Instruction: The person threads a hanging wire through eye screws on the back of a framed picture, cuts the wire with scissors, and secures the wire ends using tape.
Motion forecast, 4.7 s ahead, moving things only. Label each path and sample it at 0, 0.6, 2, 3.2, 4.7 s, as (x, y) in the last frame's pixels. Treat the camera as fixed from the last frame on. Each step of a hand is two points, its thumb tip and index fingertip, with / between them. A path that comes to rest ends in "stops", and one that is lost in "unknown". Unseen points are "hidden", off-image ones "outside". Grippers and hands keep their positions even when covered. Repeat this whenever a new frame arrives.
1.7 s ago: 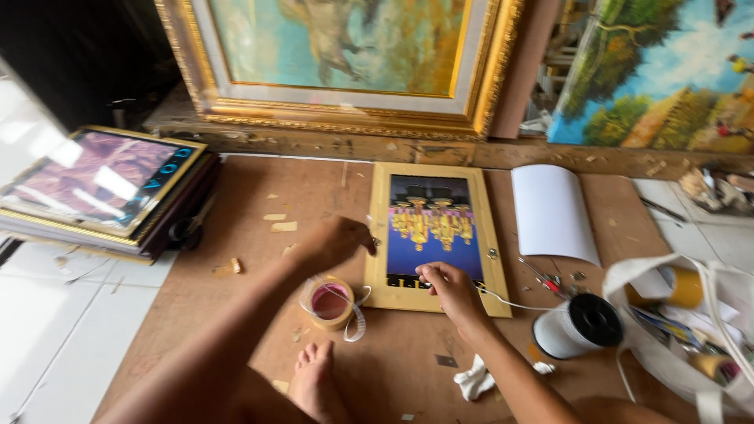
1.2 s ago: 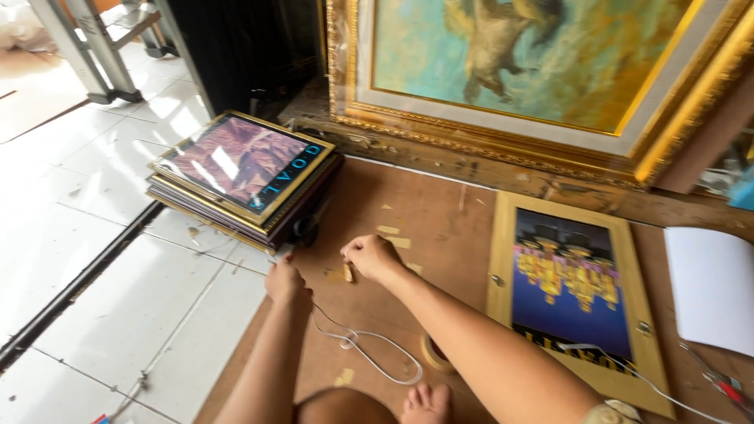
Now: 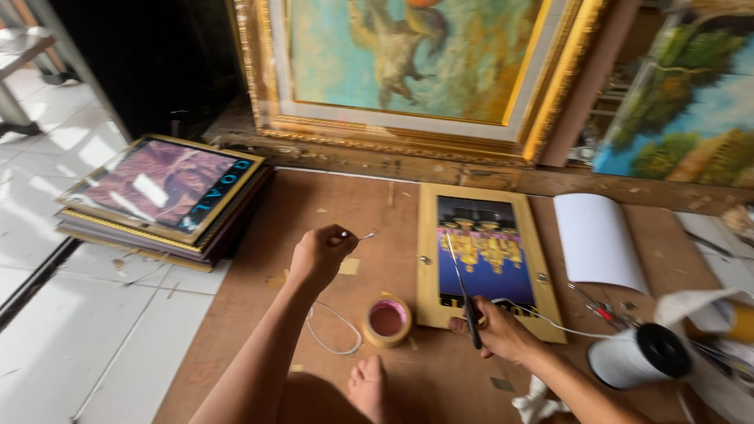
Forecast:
black-handled scissors: (467, 302) (502, 318) (503, 323) (518, 345) (501, 325)
length of white hanging cord: (330, 326) (391, 320) (392, 318) (385, 322) (388, 323)
left hand: (351, 244)/(354, 249) (481, 281)/(482, 293) (473, 278)/(470, 283) (454, 275)/(456, 283) (474, 281)/(471, 295)
right hand: (447, 323)/(462, 318) (481, 338)/(503, 343) (485, 326)/(495, 352) (519, 324)/(505, 341) (482, 330)/(497, 357)

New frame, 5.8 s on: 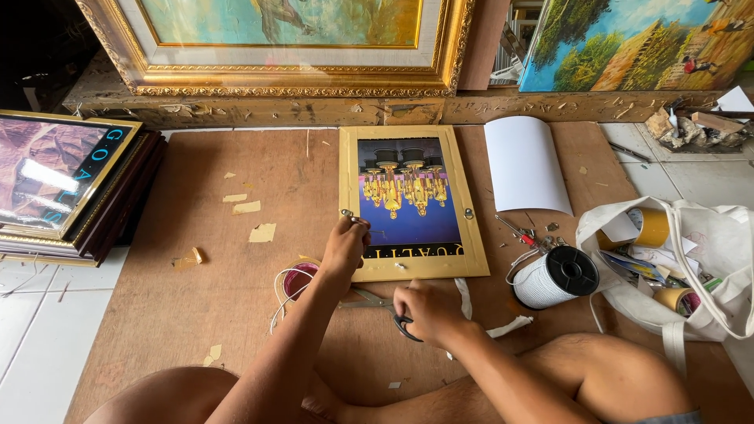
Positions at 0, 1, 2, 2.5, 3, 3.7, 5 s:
length of white hanging cord: (290, 291) (305, 294) (309, 302) (307, 300) (395, 290) (387, 299) (390, 302)
left hand: (359, 230)/(369, 229) (408, 245)/(407, 238) (411, 254)/(414, 248) (407, 252)/(413, 244) (360, 270)/(346, 254) (364, 245)/(367, 233) (360, 238)/(368, 230)
right hand: (416, 316)/(403, 316) (414, 240)/(409, 234) (421, 238)/(421, 237) (416, 241)/(422, 231) (445, 229)/(446, 223) (385, 230)/(385, 228) (366, 238)/(369, 220)

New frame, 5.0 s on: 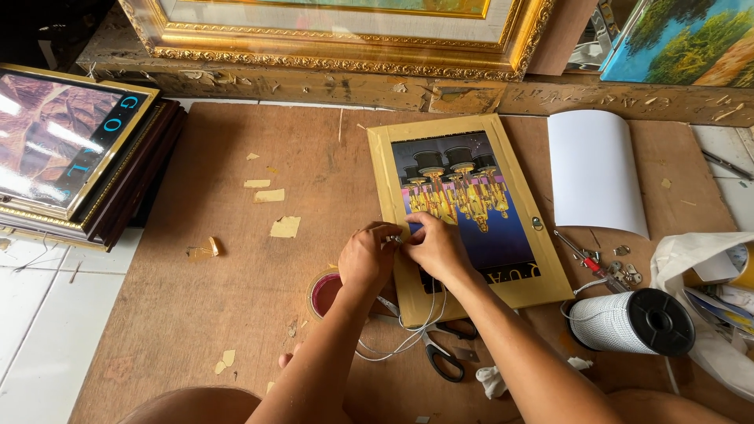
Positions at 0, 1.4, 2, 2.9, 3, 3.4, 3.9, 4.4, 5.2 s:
framed poster with tan taped border: (463, 216) (466, 229) (466, 229) (477, 238) (476, 235) (468, 224) (438, 220) stops
length of white hanging cord: (422, 320) (393, 242) (471, 268) (470, 276) (470, 255) (556, 221) (494, 226) (466, 271) (487, 279)
left hand: (394, 245)/(404, 235) (350, 196)/(343, 197) (434, 268)/(429, 266) (467, 276)/(463, 274) (450, 264)/(453, 248) (426, 255)/(426, 232) (394, 241)/(381, 248) (478, 241)/(484, 242) (499, 234)/(498, 236)
right hand: (400, 244)/(404, 222) (434, 271)/(440, 276) (511, 284)/(496, 262) (474, 272)/(461, 265) (512, 253)/(496, 252) (720, 224)/(706, 222) (616, 212)/(605, 205) (515, 251)/(516, 244) (523, 249)/(520, 258)

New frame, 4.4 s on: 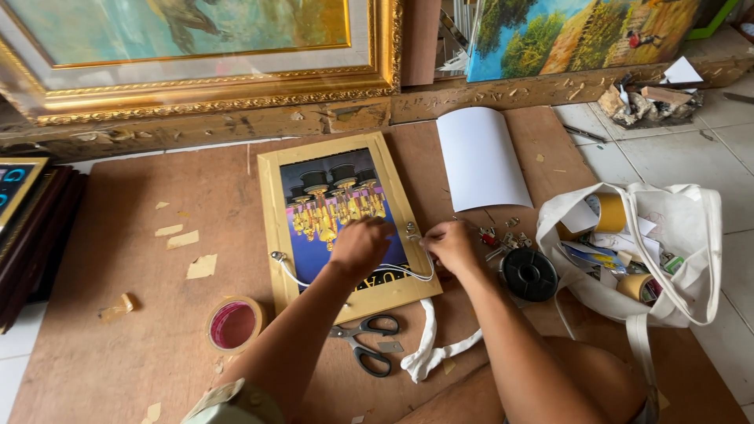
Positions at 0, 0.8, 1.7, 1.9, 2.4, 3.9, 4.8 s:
length of white hanging cord: (383, 270) (404, 273) (390, 271) (389, 271) (331, 245) stops
left hand: (386, 240)/(393, 239) (407, 229)/(407, 232) (398, 227)/(413, 205) (404, 225)/(405, 224) (421, 191)/(421, 194) (404, 229)/(407, 223) (405, 222)/(407, 221)
right hand: (421, 242)/(422, 235) (427, 239)/(429, 247) (414, 233)/(417, 238) (410, 231)/(417, 236) (441, 178)/(429, 172) (419, 224)/(416, 220) (413, 230)/(422, 213)

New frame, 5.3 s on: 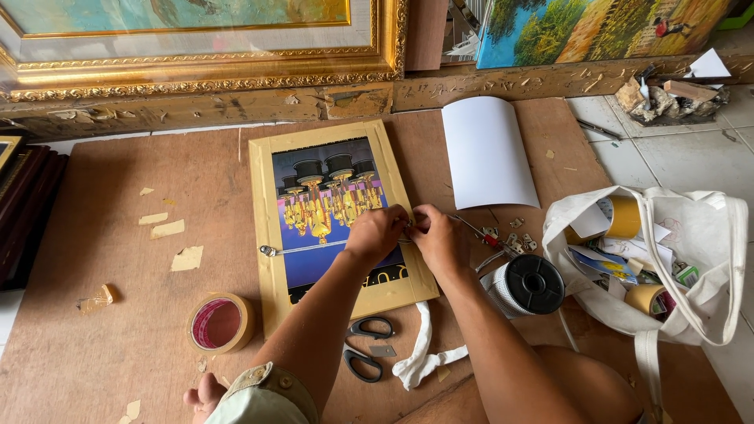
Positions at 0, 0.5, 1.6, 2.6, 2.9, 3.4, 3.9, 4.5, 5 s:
framed poster with tan taped border: (338, 219) (338, 219) (338, 219) (338, 219) (330, 225) (323, 230) stops
length of white hanging cord: (323, 245) (325, 242) (326, 242) (309, 263) (306, 268) (308, 276) (307, 266) stops
left hand: (401, 223)/(405, 220) (412, 203)/(406, 202) (413, 216)/(414, 210) (388, 338)/(365, 271) (378, 320)/(367, 278) (383, 318)/(366, 300) (386, 253)/(386, 252) (382, 232)/(390, 233) (384, 232)/(391, 234)
right hand: (410, 229)/(413, 213) (418, 211)/(416, 207) (433, 214)/(429, 202) (398, 236)/(387, 238) (398, 236)/(388, 240) (399, 236)/(389, 237) (393, 227)/(388, 226) (395, 232)/(391, 226) (411, 214)/(405, 204)

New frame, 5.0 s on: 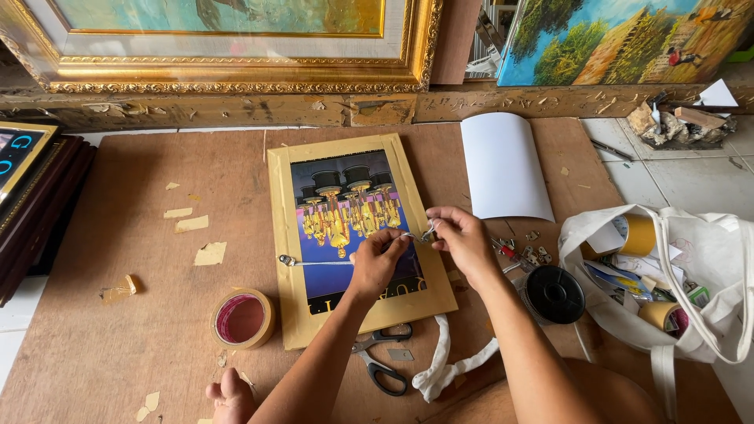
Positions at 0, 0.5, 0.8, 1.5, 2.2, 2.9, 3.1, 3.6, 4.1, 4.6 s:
left hand: (405, 238)/(412, 241) (408, 240)/(413, 244) (404, 238)/(413, 243) (411, 247)/(412, 239) (408, 252)/(399, 240) (408, 248)/(396, 238) (411, 247)/(408, 236) (415, 267)/(414, 270) (415, 272)/(409, 280) (413, 280)/(402, 275)
right hand: (435, 222)/(428, 212) (417, 231)/(416, 226) (428, 221)/(420, 219) (418, 239)/(408, 236) (425, 254)/(409, 222) (419, 251)/(424, 219) (425, 247)/(424, 230) (436, 243)/(431, 245) (436, 215)/(429, 215) (403, 246)/(405, 260)

